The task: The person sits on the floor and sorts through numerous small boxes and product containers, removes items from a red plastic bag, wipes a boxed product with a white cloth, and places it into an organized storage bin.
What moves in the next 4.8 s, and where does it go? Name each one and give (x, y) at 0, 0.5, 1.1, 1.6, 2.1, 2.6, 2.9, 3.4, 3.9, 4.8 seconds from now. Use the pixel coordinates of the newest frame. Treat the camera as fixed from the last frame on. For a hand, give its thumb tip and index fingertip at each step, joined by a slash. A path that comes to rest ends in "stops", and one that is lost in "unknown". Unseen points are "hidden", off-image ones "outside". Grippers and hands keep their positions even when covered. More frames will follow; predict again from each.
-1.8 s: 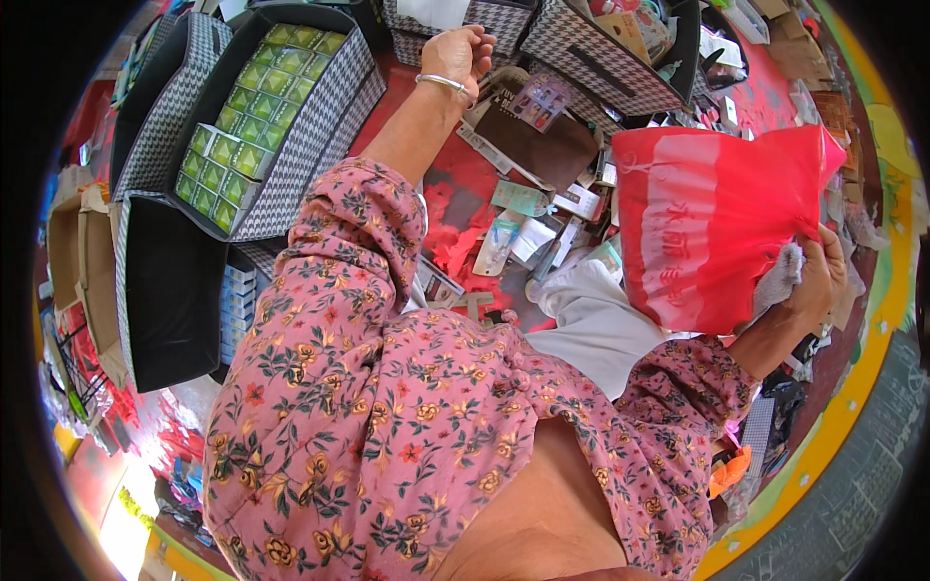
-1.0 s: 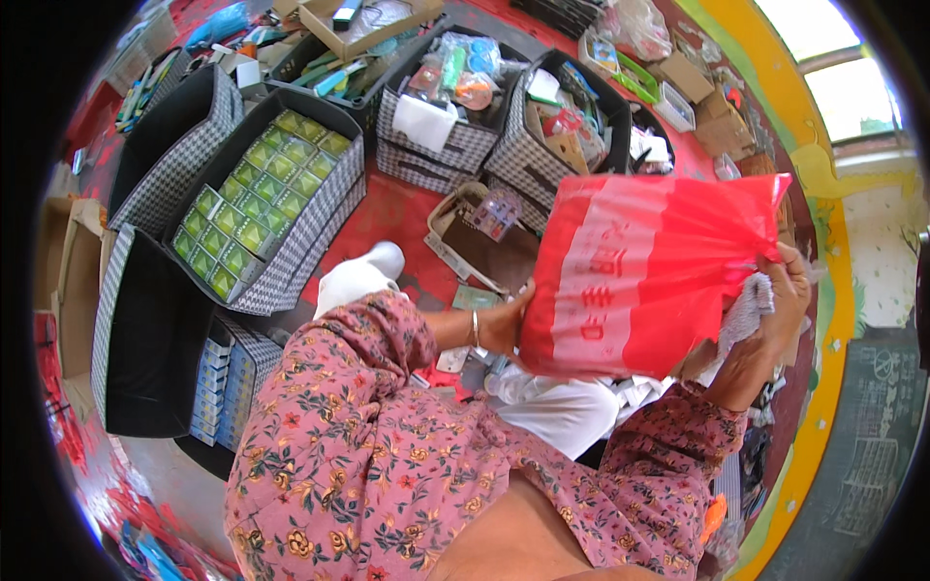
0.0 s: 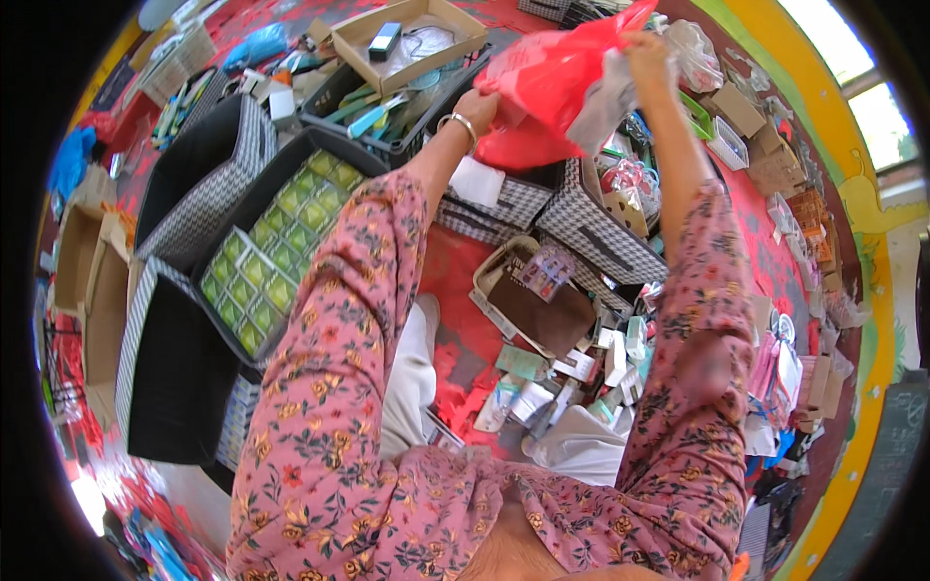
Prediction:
red plastic bag: (545, 90) (557, 156) (550, 174) (542, 194) hidden hidden hidden hidden hidden hidden
white wiping cloth: (603, 105) (608, 164) (550, 353) (499, 332) (491, 355) (518, 385) (537, 382) (495, 370) (502, 380) (514, 350)
white plastic basket: (533, 298) (533, 298) (533, 298) (534, 302) (522, 316) (507, 333) stops
brown printed pouch: (541, 312) (541, 312) (541, 312) (547, 312) (532, 324) (516, 337) (517, 339) (487, 317) (489, 323) (536, 334)
lilac blister pack: (548, 272) (548, 272) (548, 272) (552, 277) (542, 291) (531, 311) (531, 311) (531, 297) (525, 300) (521, 304)
left hand: (497, 100)/(488, 94) (520, 165)/(524, 143) (554, 210)/(545, 156) (519, 275)/(525, 266) (512, 265)/(520, 255) (503, 244)/(506, 232) (519, 247)/(521, 240) (527, 252)/(531, 244) (530, 253)/(537, 249) (525, 246)/(529, 240)
right hand: (619, 43)/(612, 34) (607, 99)/(604, 94) (564, 326)/(559, 333) (524, 313)/(513, 312) (518, 346)/(506, 348) (553, 363)/(560, 376) (555, 352)/(564, 358) (495, 342)/(497, 338) (510, 346)/(513, 342) (459, 338)/(462, 329)

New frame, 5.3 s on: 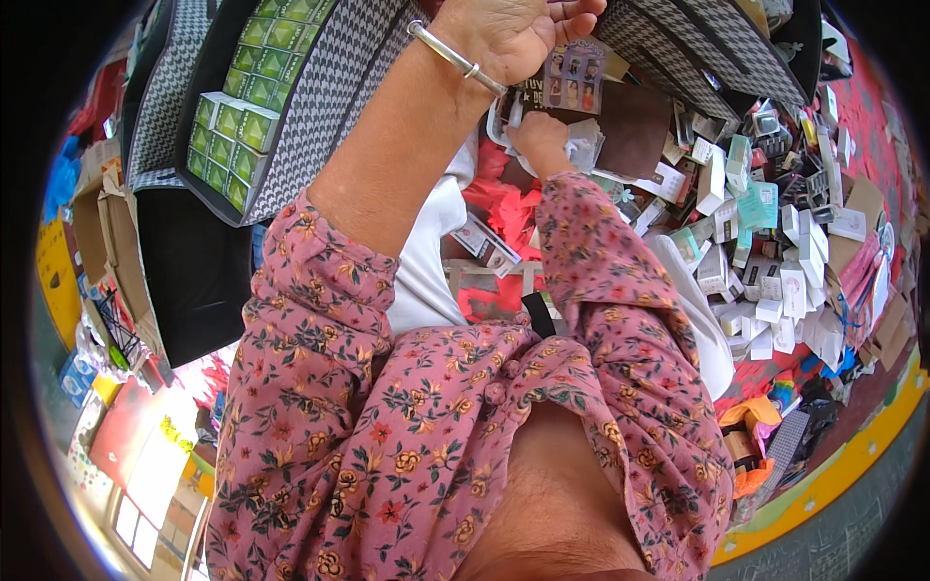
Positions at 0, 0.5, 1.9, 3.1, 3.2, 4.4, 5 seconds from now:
white wiping cloth: (584, 145) (574, 133) (600, 133) (605, 163) (607, 161) (604, 154) (557, 120)
brown printed pouch: (610, 128) (627, 122) (611, 116) (560, 136) (564, 136) (586, 137) (568, 134)
lilac blister pack: (574, 76) (590, 61) (548, 82) (564, 82) (571, 84) (603, 90) (621, 90)
right hand: (513, 126)/(533, 123) (589, 124)/(593, 121) (550, 136)/(544, 131) (622, 156)/(626, 155) (628, 154)/(629, 154) (633, 157)/(640, 159) (571, 125)/(575, 119)

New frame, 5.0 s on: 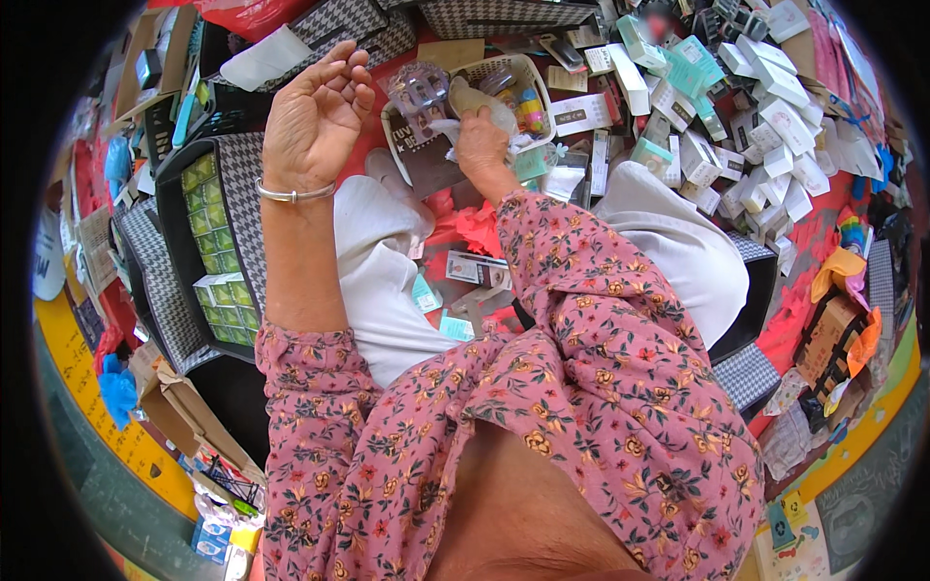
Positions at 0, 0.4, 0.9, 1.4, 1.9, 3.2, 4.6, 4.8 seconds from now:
white wiping cloth: (453, 134) (445, 166) (442, 191) (455, 194) (510, 144) (495, 176) hidden hidden
white plastic basket: (469, 116) (469, 116) (469, 116) (469, 116) (469, 116) (484, 127) outside outside
brown printed pouch: (433, 153) (422, 149) (402, 149) (399, 155) (450, 139) (482, 123) hidden hidden
lilac blister pack: (420, 94) (413, 89) (401, 92) (397, 95) (410, 104) (420, 117) hidden hidden
right hand: (467, 129)/(468, 122) (451, 151)/(451, 140) (440, 161)/(446, 151) (450, 167)/(450, 136) (547, 135)/(562, 132) (497, 154)/(489, 157) unknown

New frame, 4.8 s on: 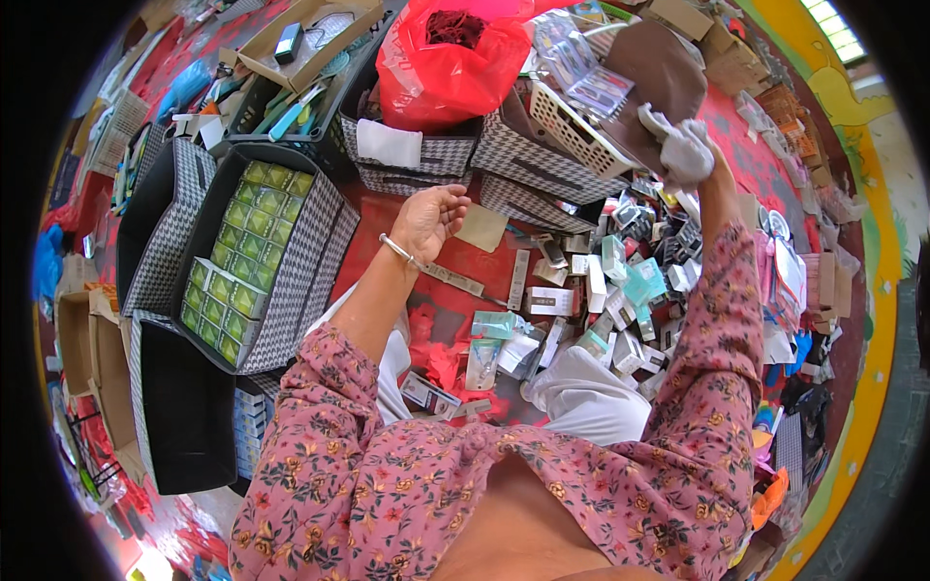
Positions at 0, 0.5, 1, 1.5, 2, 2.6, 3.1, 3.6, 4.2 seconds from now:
white wiping cloth: (680, 145) (664, 205) (643, 263) (584, 290) (562, 293) (584, 303) (611, 271) (577, 262) (627, 261)
black flat package: (552, 253) (552, 253) (552, 253) (552, 253) (560, 245) (619, 256) hidden hidden hidden
left hand: (452, 199)/(461, 189) (466, 200)/(476, 194) (459, 185)/(469, 177) (466, 215)/(475, 209) (490, 237)/(496, 232) (516, 243)/(519, 242) (496, 239)/(501, 235) (489, 237)/(494, 235) (467, 226)/(473, 223)
right hand: (673, 129)/(663, 139) (615, 117)/(611, 118) (670, 244)/(658, 227) (559, 259)/(574, 254) (550, 266)/(561, 260) (606, 267)/(582, 261) (623, 242)/(636, 241) (531, 273)/(534, 273) (590, 244)/(590, 236)

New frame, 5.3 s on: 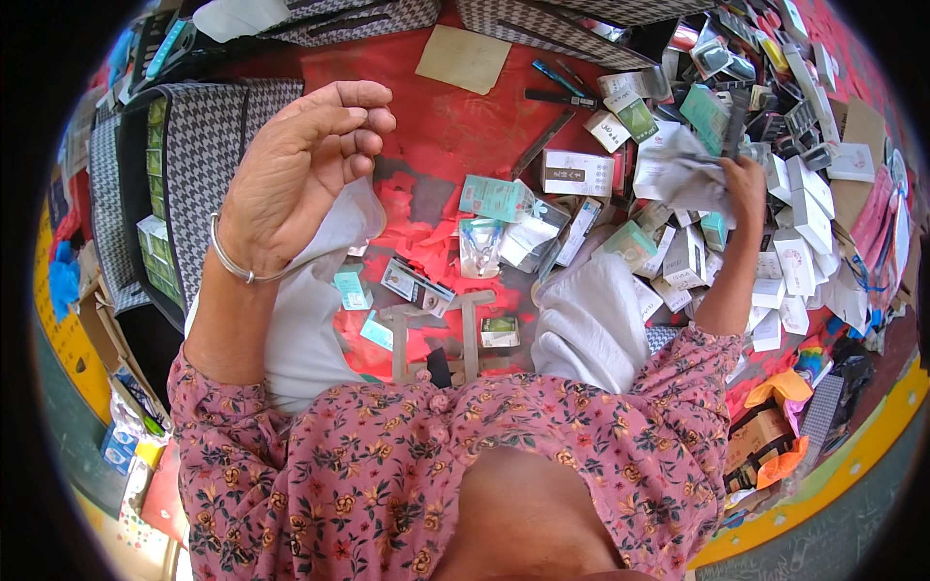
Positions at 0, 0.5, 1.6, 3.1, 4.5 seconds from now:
white wiping cloth: (686, 174) (629, 116) (628, 121) (647, 216) (658, 146)
left hand: (356, 110)/(382, 95) (375, 119)/(401, 106) (388, 112)/(411, 100) (396, 111)/(421, 103) (391, 126)/(413, 114)
right hand: (723, 160)/(725, 166) (551, 86)/(554, 71) (554, 145)/(549, 110) (582, 237)/(595, 182) (661, 175)/(668, 140)

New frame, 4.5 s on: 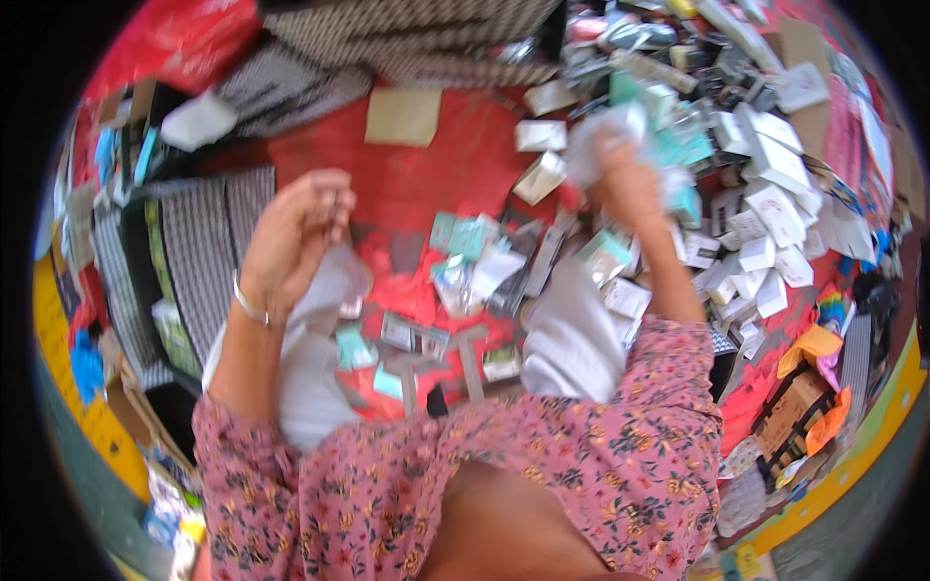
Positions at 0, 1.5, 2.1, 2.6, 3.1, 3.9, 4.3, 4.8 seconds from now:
white wiping cloth: (596, 145) (719, 169) (527, 210) (708, 181) (509, 223) (633, 222) (536, 234) (513, 217)
teal flat packet: (459, 234) (735, 109) hidden hidden hidden hidden hidden hidden
clear and teal tool packet: (456, 286) (456, 286) (456, 286) (456, 286) (451, 286) (574, 173) (574, 168) (572, 156)
clear plastic case: hidden (471, 253) (480, 251) (648, 152) (699, 118) (699, 118) hidden hidden
small slim white box: hidden hidden hidden hidden hidden (432, 281) (432, 281) (469, 263)
right hand: (607, 173)/(603, 136) (723, 126)/(728, 132) (514, 245)/(500, 220) (706, 134)/(691, 134) (459, 270)/(459, 256) (644, 175)/(641, 167) (501, 230)/(512, 229) (498, 267)/(497, 259)

